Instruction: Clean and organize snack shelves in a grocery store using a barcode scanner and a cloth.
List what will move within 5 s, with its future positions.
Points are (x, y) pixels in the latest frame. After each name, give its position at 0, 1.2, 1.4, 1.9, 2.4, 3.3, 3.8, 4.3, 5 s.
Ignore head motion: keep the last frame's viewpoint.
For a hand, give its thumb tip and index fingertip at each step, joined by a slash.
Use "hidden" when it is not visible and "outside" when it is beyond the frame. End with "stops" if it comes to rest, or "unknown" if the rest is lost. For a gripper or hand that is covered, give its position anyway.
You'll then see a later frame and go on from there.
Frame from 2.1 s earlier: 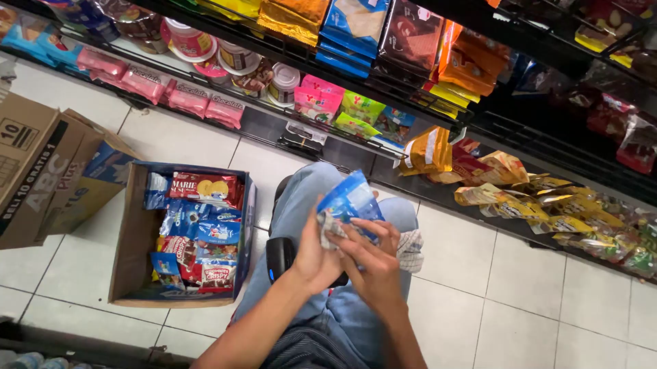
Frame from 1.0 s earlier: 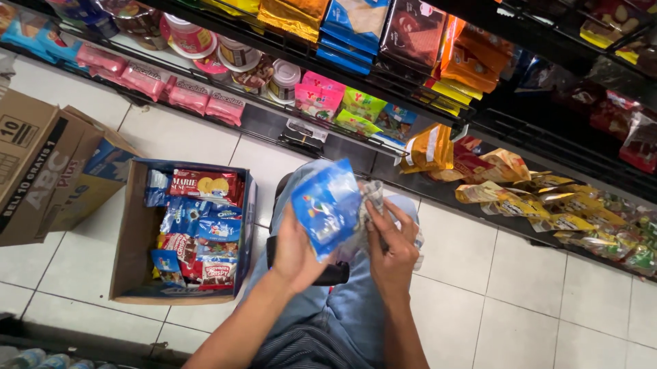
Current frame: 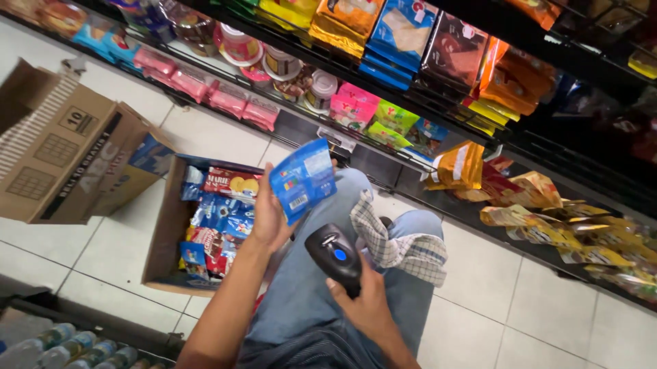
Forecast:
blue Yupi candy packet: (303, 181) (299, 174) (332, 178) (446, 199) (485, 172) (432, 144) (432, 142) (427, 134) (427, 134)
black barcode scanner: (339, 260) (328, 243) (339, 245) stops
left hand: (268, 163)/(318, 158) (262, 160)/(308, 145) (295, 166)/(336, 151) (400, 195)/(395, 164) (264, 174)/(270, 165) (250, 218)/(255, 216) (253, 218)/(257, 219) (250, 221)/(250, 221) (231, 230)/(218, 225)
right hand: (330, 280)/(344, 251) (323, 263)/(345, 219) (332, 244)/(356, 193) (415, 217)/(422, 204) (470, 181)/(470, 177) (430, 154)/(441, 147) (432, 155)/(441, 147) (460, 180)/(459, 177) (421, 213)/(418, 199)

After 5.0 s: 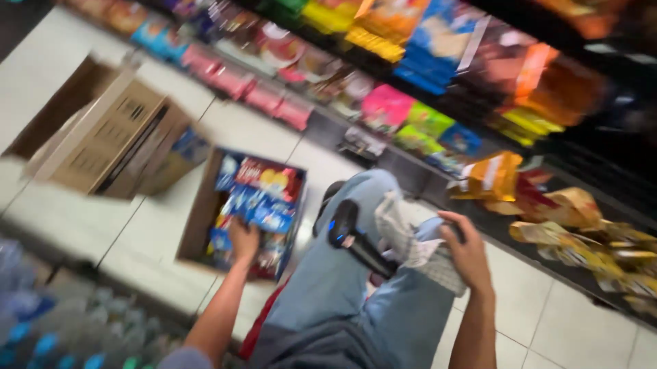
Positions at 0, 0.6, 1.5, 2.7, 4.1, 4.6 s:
blue Yupi candy packet: (271, 222) (283, 226) (287, 176) (410, 236) (399, 251) (403, 239)
checkered cloth: (419, 243) (419, 243) (408, 249) (435, 275) (442, 247) (447, 276)
left hand: (254, 223)/(243, 216) (265, 231)/(257, 227) (266, 181)/(261, 168) (371, 230)/(409, 237) (390, 241)/(409, 241) (380, 230)/(402, 242)
right hand: (443, 228)/(441, 214) (453, 218)/(447, 209) (443, 230)/(444, 216) (390, 266)/(395, 242) (427, 249)/(434, 227) (406, 251)/(412, 227)

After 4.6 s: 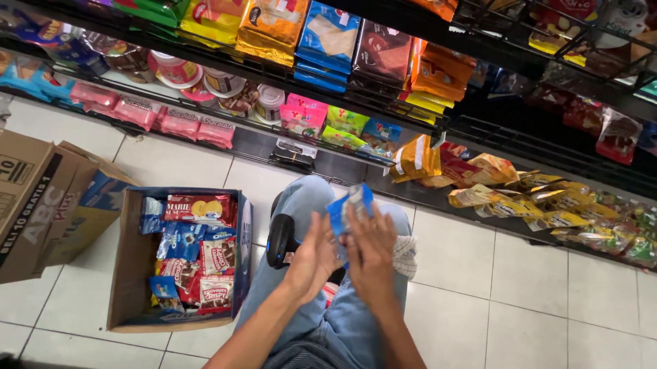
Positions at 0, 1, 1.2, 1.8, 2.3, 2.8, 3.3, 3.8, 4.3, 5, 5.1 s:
blue Yupi candy packet: (351, 217) (348, 207) (359, 215) (351, 215) (357, 240) (350, 242) (348, 229) (342, 217) (341, 237) (294, 202) (290, 202)
checkered cloth: (395, 246) (388, 245) (386, 239) (393, 244) (388, 221) (375, 232) (379, 239) (376, 256) (375, 216) (385, 248) (389, 244)
left hand: (321, 219)/(346, 225) (324, 217)/(343, 217) (327, 226)/(346, 217) (316, 205)/(338, 199) (325, 215)/(360, 205) (332, 221)/(363, 209) (320, 211)/(355, 198) (301, 203)/(347, 206) (315, 216)/(353, 211) (244, 189)/(296, 179) (238, 188)/(287, 177)
right hand: (351, 233)/(350, 208) (353, 243)/(347, 224) (346, 232)/(343, 211) (380, 246)/(388, 230) (380, 240)/(381, 217) (345, 242)/(340, 214) (347, 250)/(343, 226) (348, 270)/(342, 251) (360, 233)/(364, 204) (336, 246)/(347, 221) (316, 262)/(331, 227)

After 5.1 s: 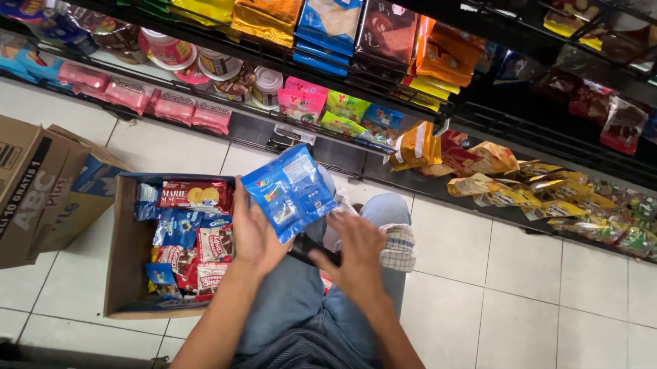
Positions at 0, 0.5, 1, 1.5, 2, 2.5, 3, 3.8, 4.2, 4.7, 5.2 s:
blue Yupi candy packet: (288, 192) (255, 188) (256, 190) (261, 189) (378, 224) (453, 158) (399, 113) (390, 114) (354, 101) stops
blue Yupi candy packet: (163, 279) (163, 279) (163, 279) (163, 279) (163, 279) (163, 279) (163, 279) (163, 279) (163, 279) (163, 279) (131, 274)
black barcode scanner: (309, 249) (311, 243) (310, 243) (305, 243) (306, 227) stops
left hand: (235, 178)/(286, 166) (207, 171)/(262, 150) (215, 175)/(265, 157) (251, 182)/(261, 168) (365, 195)/(368, 171) (277, 166)/(285, 155) (221, 206)/(230, 199) (220, 215)/(228, 209) (184, 222)/(192, 221) (177, 240)/(161, 239) (181, 260)/(160, 237)
right hand: (315, 252)/(331, 217) (310, 263)/(319, 239) (310, 266)/(319, 237) (314, 262)/(319, 227) (359, 232)/(361, 209) (435, 172)/(434, 158) (403, 122)/(406, 119) (396, 126)/(405, 125) (391, 139)/(388, 137) (373, 161)/(369, 157) (379, 157)/(375, 153)

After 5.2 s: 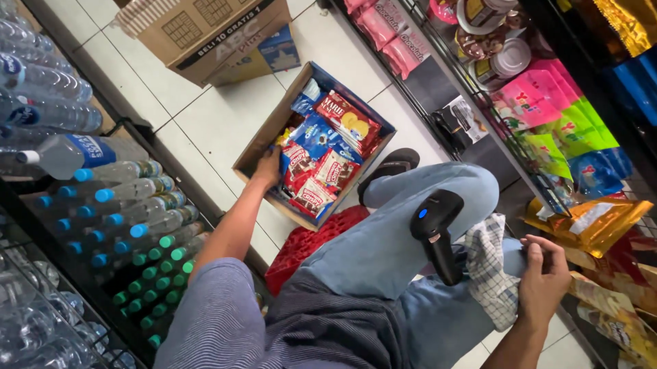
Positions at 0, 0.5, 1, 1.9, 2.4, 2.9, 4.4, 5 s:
blue Yupi candy packet: (281, 162) (279, 161) (381, 149) (544, 237) (611, 227) (626, 236) (593, 242) (611, 250)
checkered cloth: (491, 272) (491, 272) (491, 272) (491, 272) (465, 274) (507, 279) (484, 275) (489, 281)
left hand: (277, 174)/(279, 145) (279, 164)/(280, 159) (353, 146)/(350, 136) (469, 236)/(476, 230) (471, 195)/(487, 205) (467, 190)/(486, 210) (463, 198)/(500, 232) (460, 207)/(499, 242)
right hand: (536, 245)/(533, 238) (538, 247)/(535, 240) (560, 258)/(556, 249) (480, 271)/(479, 275) (489, 269)/(499, 259) (511, 281)/(526, 270) (468, 273)/(493, 251) (478, 264)/(505, 247)

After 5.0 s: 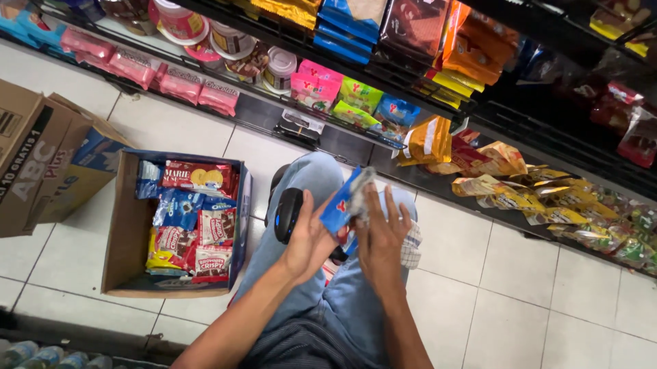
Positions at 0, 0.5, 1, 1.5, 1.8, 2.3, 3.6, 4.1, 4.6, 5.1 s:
blue Yupi candy packet: (344, 208) (334, 191) (335, 200) (357, 204) (344, 219) (349, 231) (344, 224) (297, 192) (277, 183) (261, 172)
checkered cloth: (384, 220) (373, 233) (375, 217) (372, 235) (378, 226) (378, 223) (373, 234) stops
black barcode scanner: (293, 220) (293, 220) (293, 220) (293, 220) (293, 220) (293, 220) (293, 220) (293, 220) (313, 236) (320, 246)
left hand: (303, 192)/(349, 200) (309, 186)/(337, 179) (311, 191)/(342, 189) (345, 202)/(345, 185) (330, 198)/(367, 193) (338, 207)/(373, 206) (322, 201)/(363, 193) (260, 172)/(314, 147) (237, 164)/(285, 134) (215, 163)/(271, 124)
right hand: (361, 219)/(367, 191) (361, 244)/(357, 223) (373, 230)/(375, 212) (379, 243)/(375, 224) (356, 238)/(353, 209) (353, 229)/(352, 201) (341, 240)/(341, 216) (349, 233)/(345, 208) (301, 258)/(318, 218) (319, 274)/(322, 251)

